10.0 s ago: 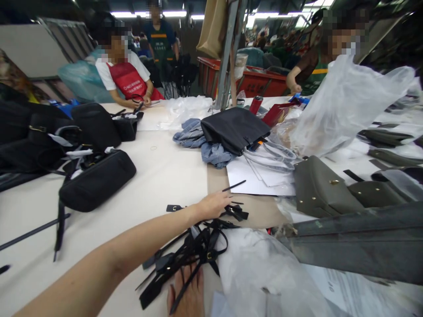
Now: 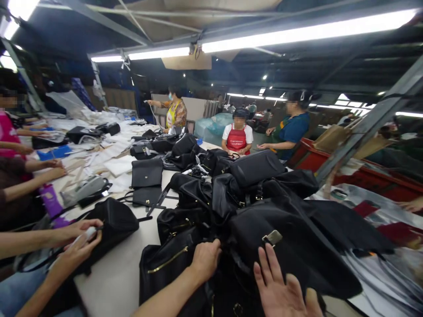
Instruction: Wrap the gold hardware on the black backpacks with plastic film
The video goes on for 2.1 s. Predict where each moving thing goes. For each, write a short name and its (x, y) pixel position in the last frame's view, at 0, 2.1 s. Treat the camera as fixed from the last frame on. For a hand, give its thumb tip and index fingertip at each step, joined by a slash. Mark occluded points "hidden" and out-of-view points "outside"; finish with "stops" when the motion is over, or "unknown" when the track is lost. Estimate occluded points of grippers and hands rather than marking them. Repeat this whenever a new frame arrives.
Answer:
left hand: (218, 250)/(220, 249) (208, 262)/(214, 266)
right hand: (296, 287)/(270, 282) (241, 239)/(242, 245)

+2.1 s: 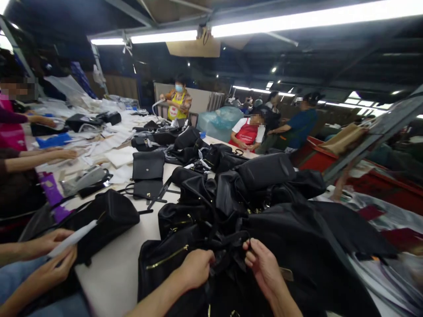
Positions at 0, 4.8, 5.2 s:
black backpack with gold zipper and clasp: (182, 273) (182, 222) (170, 284)

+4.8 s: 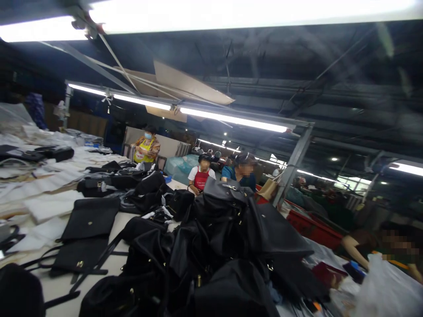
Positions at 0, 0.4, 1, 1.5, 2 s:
black backpack with gold zipper and clasp: (122, 301) outside (108, 297) stops

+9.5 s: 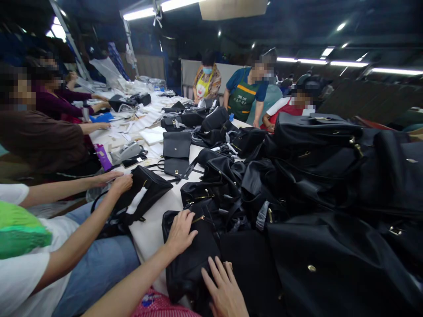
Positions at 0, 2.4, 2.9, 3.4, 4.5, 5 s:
black backpack with gold zipper and clasp: (193, 257) (197, 264) (193, 256) (183, 245) (196, 242) (203, 246)
left hand: (196, 229)/(198, 214) (191, 221)/(186, 207) (184, 217)/(186, 205) (178, 218)/(181, 220) (194, 223)/(191, 224) (189, 218)/(191, 219)
right hand: (222, 284)/(207, 263) outside unknown

